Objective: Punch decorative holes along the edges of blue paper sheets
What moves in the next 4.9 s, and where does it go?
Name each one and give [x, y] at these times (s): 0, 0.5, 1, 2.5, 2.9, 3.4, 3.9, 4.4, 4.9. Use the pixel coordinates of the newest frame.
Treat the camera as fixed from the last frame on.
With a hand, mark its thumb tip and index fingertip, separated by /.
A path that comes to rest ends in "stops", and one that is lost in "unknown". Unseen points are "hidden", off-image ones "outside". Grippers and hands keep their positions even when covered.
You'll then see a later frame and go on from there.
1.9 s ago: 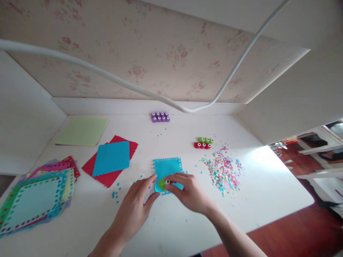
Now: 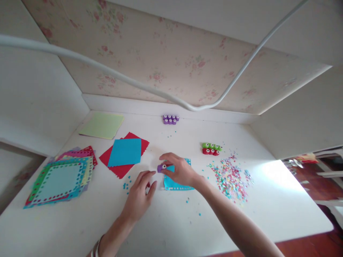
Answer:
purple craft punch: [162, 168] [159, 180] stops
left hand: [156, 183]/[157, 173] [160, 183]/[162, 176] stops
right hand: [164, 169]/[159, 160] [185, 171]/[191, 164] [186, 179]/[189, 171] [191, 174]/[188, 173] stops

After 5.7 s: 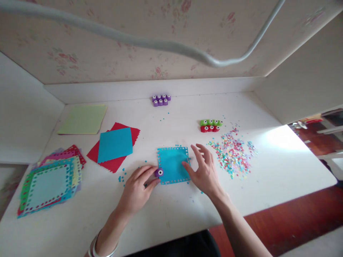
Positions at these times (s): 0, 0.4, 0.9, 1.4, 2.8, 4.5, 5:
purple craft punch: [159, 173] [160, 175] [160, 176] [160, 176] [157, 175] [219, 116] [218, 117]
left hand: [158, 179]/[159, 168] [157, 180]/[160, 172] [157, 179]/[160, 171] [157, 179]/[161, 171] [156, 170]/[155, 173] unknown
right hand: [185, 163]/[188, 149] [176, 174]/[173, 163] [176, 174]/[173, 163] [176, 173]/[173, 162] [177, 175]/[174, 164] [220, 115]/[221, 116] [194, 109]/[193, 107]

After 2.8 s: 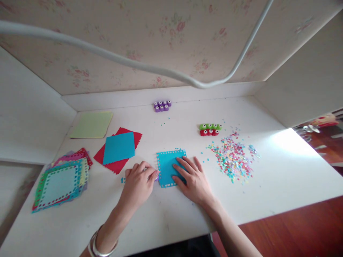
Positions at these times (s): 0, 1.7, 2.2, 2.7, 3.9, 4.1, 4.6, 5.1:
purple craft punch: [156, 176] [218, 120] stops
purple craft punch: [165, 108] [165, 108] [165, 108] [165, 109] [151, 177] stops
blue paper with punched border: [172, 168] [172, 168] [172, 168] [172, 168] [172, 169] [173, 175] [176, 166] [174, 168]
right hand: [175, 177]/[173, 166] [218, 119]/[220, 120] [192, 114]/[192, 112] [164, 110]/[162, 110] [179, 169]/[183, 156] [181, 169]/[182, 162] [184, 161]/[183, 160] [180, 161]/[188, 165]

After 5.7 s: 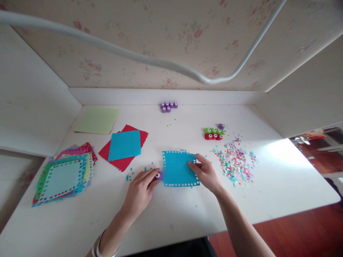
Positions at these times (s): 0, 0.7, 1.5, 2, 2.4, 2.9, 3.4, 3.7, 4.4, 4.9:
purple craft punch: [159, 176] [161, 179] [162, 181] [162, 181] [162, 178] [162, 180] [150, 179] [145, 181] [145, 190] [170, 184]
blue paper with punched border: [180, 169] [176, 170] [175, 170] [175, 170] [175, 170] [175, 170] [175, 170] [175, 170] [179, 169] [200, 158]
left hand: [158, 180]/[160, 169] [161, 184]/[162, 174] [158, 186]/[162, 178] [158, 185]/[162, 177] [162, 180]/[164, 175] [165, 178]/[166, 178] [153, 176]/[154, 175] [146, 187]/[147, 176] [146, 194]/[146, 184] [172, 189]/[171, 179]
right hand: [188, 162]/[194, 166] [186, 164]/[186, 158] unknown

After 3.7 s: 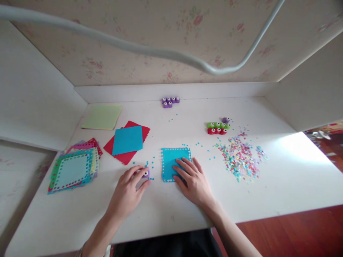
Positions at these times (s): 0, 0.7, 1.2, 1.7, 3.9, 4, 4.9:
purple craft punch: [146, 173] [146, 182] [171, 177] [191, 173] hidden [226, 117] [217, 119]
blue paper with punched border: [176, 164] [180, 163] [201, 152] [206, 158] hidden [75, 166] [75, 166]
left hand: [148, 179]/[149, 169] [148, 186]/[147, 176] [173, 182]/[171, 172] [197, 179]/[189, 166] unknown
right hand: [177, 177]/[173, 168] [187, 157]/[185, 148] [217, 151]/[214, 148] [221, 156]/[218, 152] unknown

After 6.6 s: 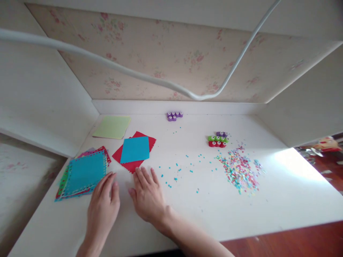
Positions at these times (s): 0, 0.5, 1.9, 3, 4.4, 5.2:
plain blue paper sheet: [135, 150] [135, 150] [135, 150] [135, 150] [174, 165] [187, 170]
blue paper confetti bits: [170, 176] [182, 176] [189, 164] hidden hidden hidden
left hand: [120, 184]/[120, 173] [138, 171]/[137, 160] [138, 170]/[135, 159] [138, 169]/[135, 161] [172, 183]/[183, 176] [169, 121]/[173, 117]
right hand: [133, 190]/[133, 173] [203, 169]/[203, 158] [208, 188]/[198, 180] [222, 159]/[216, 152] [202, 178]/[195, 179] [196, 173]/[199, 161]

